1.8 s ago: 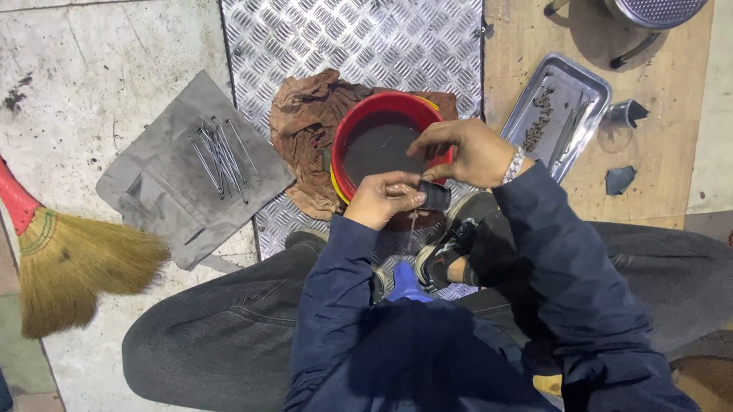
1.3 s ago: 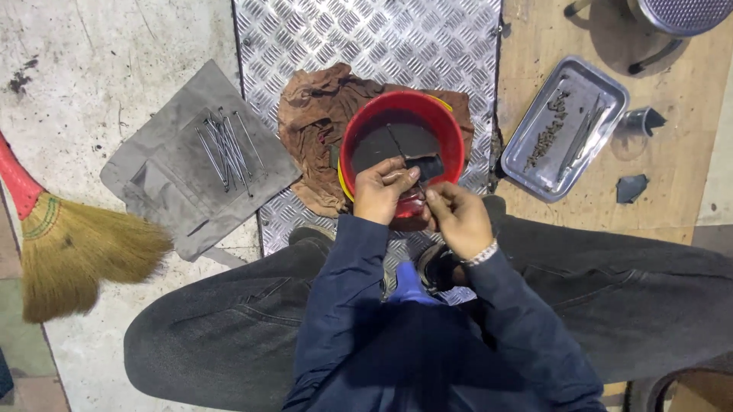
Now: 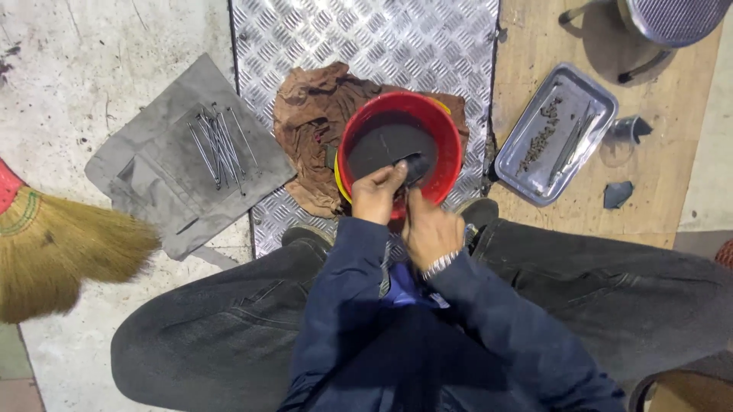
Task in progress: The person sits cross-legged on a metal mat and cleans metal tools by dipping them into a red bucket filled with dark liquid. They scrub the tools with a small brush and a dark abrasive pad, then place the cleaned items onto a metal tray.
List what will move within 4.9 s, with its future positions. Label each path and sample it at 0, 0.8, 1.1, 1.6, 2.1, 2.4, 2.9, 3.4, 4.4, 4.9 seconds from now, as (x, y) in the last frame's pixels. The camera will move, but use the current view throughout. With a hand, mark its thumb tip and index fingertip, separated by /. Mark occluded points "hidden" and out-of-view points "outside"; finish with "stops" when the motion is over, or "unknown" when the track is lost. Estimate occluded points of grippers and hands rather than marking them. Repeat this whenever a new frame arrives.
thin metal spoke: (397, 174) (397, 199) (395, 189) (400, 203) (404, 197) (404, 192) (406, 200) (392, 166) (397, 185) (393, 183)
left hand: (405, 169)/(397, 170) (393, 160)/(389, 165) (397, 160)/(390, 165) (397, 162)/(391, 166) (399, 161)/(397, 163) (402, 159)/(399, 162) (399, 161)/(394, 164) (406, 157)/(400, 161) (400, 156)/(402, 157) (395, 158)/(389, 158)
right hand: (408, 207)/(413, 202) (402, 229)/(408, 228) (404, 225)/(409, 213) (404, 224)/(407, 231) (408, 214)/(406, 204) (405, 202)/(407, 193) (414, 225)/(413, 222) (407, 189)/(399, 203) (409, 209)/(401, 215) (403, 204)/(397, 213)

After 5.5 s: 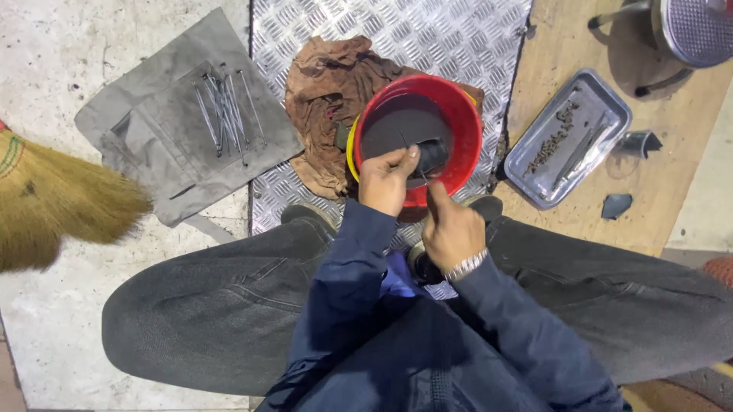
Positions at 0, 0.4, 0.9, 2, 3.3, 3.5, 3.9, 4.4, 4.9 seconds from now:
thin metal spoke: (420, 171) (417, 169) (417, 179) (413, 185) (418, 175) (411, 184) (410, 185) (407, 181) (415, 137)
folded dark sandpaper piece: (427, 156) (425, 154) (417, 140) (418, 149) (426, 147) (417, 145) (416, 145) (411, 143) (411, 126)
left hand: (419, 150)/(421, 152) (416, 152)/(417, 153) (403, 141)/(404, 145) (408, 145)/(407, 149) (418, 141)/(416, 146) (409, 142)/(400, 144) (408, 143)/(400, 149) (402, 141)/(398, 148) (405, 129)/(400, 139)
right hand: (431, 209)/(429, 192) (431, 208)/(427, 186) (428, 224)/(428, 197) (425, 204)/(412, 215) (426, 180)/(424, 202) (423, 203)/(422, 225) (412, 208)/(412, 213) (411, 210)/(415, 203) (420, 159)/(426, 162)

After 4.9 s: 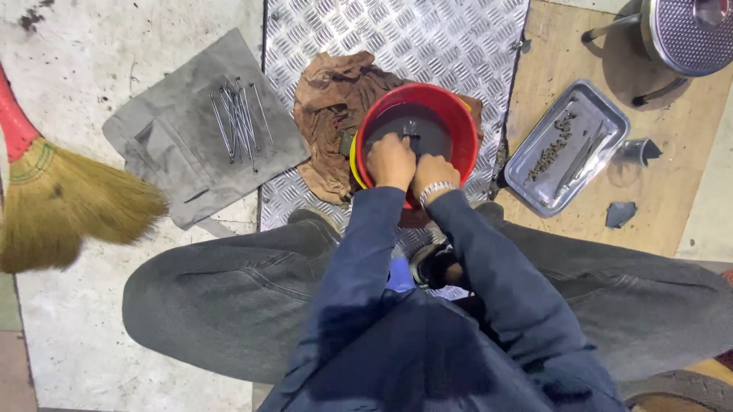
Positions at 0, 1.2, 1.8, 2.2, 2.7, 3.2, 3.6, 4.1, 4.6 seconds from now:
thin metal spoke: (415, 149) (414, 153) (421, 169) (428, 162) (436, 157) (422, 156) (417, 163) (413, 161) (411, 172)
folded dark sandpaper piece: (410, 137) (423, 144) (435, 150) (444, 152) (448, 148) (424, 140) (420, 147) (419, 144) (415, 142)
left hand: (404, 139)/(400, 150) (413, 147)/(412, 144) (424, 145)/(419, 148) (434, 150)/(431, 146) (420, 142)/(449, 134) (419, 154)/(429, 148) (400, 138)/(416, 148) (395, 136)/(414, 147) (387, 138)/(406, 163)
right hand: (419, 168)/(426, 172) (417, 180)/(412, 174) (428, 184)/(413, 192) (425, 184)/(417, 183) (437, 178)/(426, 186) (422, 177)/(411, 185) (418, 184)/(412, 187) (413, 173)/(409, 178) (412, 195)/(411, 198)

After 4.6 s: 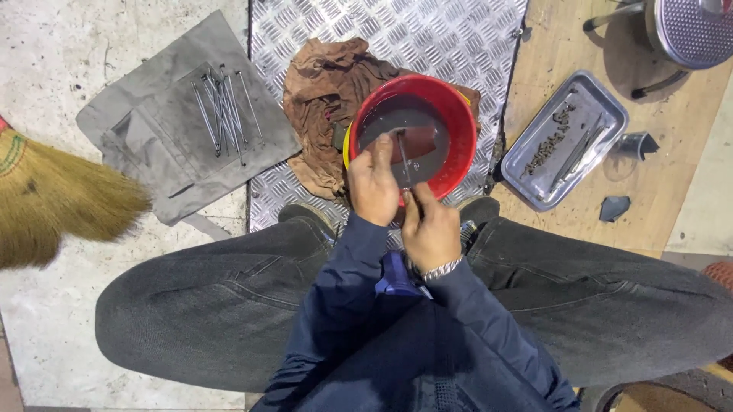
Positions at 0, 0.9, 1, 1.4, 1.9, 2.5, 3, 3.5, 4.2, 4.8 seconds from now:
thin metal spoke: (407, 173) (400, 153) (402, 166) (400, 161) (408, 167) (410, 168) (404, 164) (402, 157) (404, 173) (384, 170)
folded dark sandpaper piece: (410, 143) (407, 139) (406, 143) (403, 141) (407, 141) (408, 143) (404, 142) (407, 141) (421, 156) (464, 175)
left hand: (380, 139)/(401, 165) (378, 138)/(393, 168) (378, 137)/(397, 166) (376, 137)/(393, 163) (376, 137)/(393, 138) (373, 143)/(389, 135) (371, 134)/(392, 138) (410, 142)/(408, 139) (402, 169)/(374, 129) (378, 162)/(384, 159)
right hand: (407, 197)/(406, 201) (402, 190)/(407, 187) (402, 197)/(406, 191) (405, 197)/(409, 180) (414, 189)/(400, 195) (421, 185)/(405, 190) (414, 181)/(406, 197) (410, 170)/(406, 162) (422, 176)/(406, 150) (466, 161)/(447, 150)

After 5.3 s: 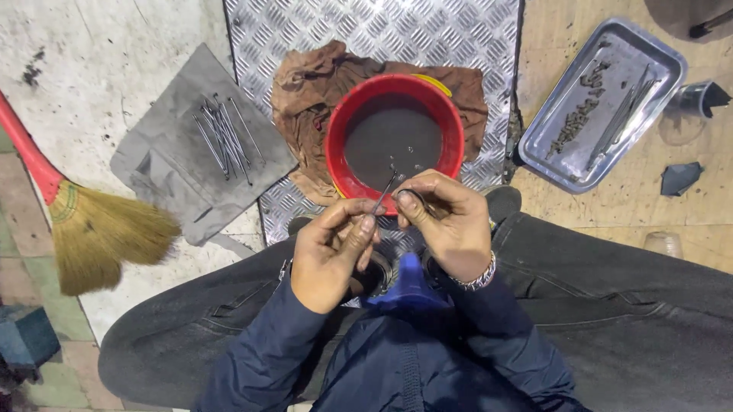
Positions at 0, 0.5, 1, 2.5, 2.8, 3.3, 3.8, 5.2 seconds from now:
thin metal spoke: (377, 205) (384, 222) (389, 224) (389, 228) (389, 229) (388, 228) (391, 229) (390, 223)
folded dark sandpaper piece: (413, 201) (417, 214) (438, 209) (419, 221) (427, 213) (426, 208) (428, 206) (417, 207)
left hand: (367, 219)/(376, 205) (387, 235)/(387, 225) (391, 236)/(387, 233) (385, 249)/(383, 241) (387, 247)/(385, 239) (384, 245)/(385, 239) stops
right hand: (402, 194)/(399, 197) (388, 208)/(393, 215) (404, 201)/(411, 201) (395, 220)/(400, 215) (399, 210)/(402, 205) (401, 201)/(401, 196) (404, 201)/(404, 198) (394, 203)/(392, 202)

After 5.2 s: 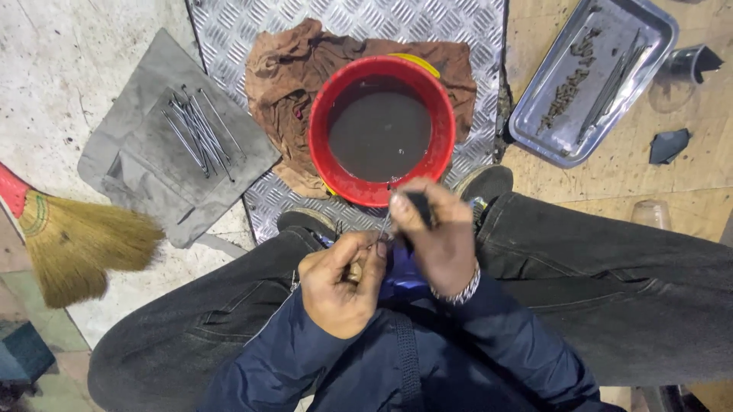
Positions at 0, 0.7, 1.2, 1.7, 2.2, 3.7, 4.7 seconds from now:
thin metal spoke: (386, 228) (384, 224) (384, 225) (384, 230) (381, 228) (404, 246) (392, 237)
folded dark sandpaper piece: (416, 207) (428, 209) (410, 223) (412, 205) (429, 195) (405, 205) (412, 214)
left hand: (379, 251)/(383, 245) (379, 238)/(394, 236) (381, 239)/(390, 238) (377, 237)/(391, 242) (381, 248)/(388, 239) (406, 257)/(404, 248) (389, 239)/(396, 243)
right hand: (389, 204)/(387, 202) (417, 188)/(413, 189) (376, 216)/(387, 216) (385, 191)/(398, 200) (417, 178)/(419, 180) (382, 204)/(386, 201) (383, 199)/(388, 205)

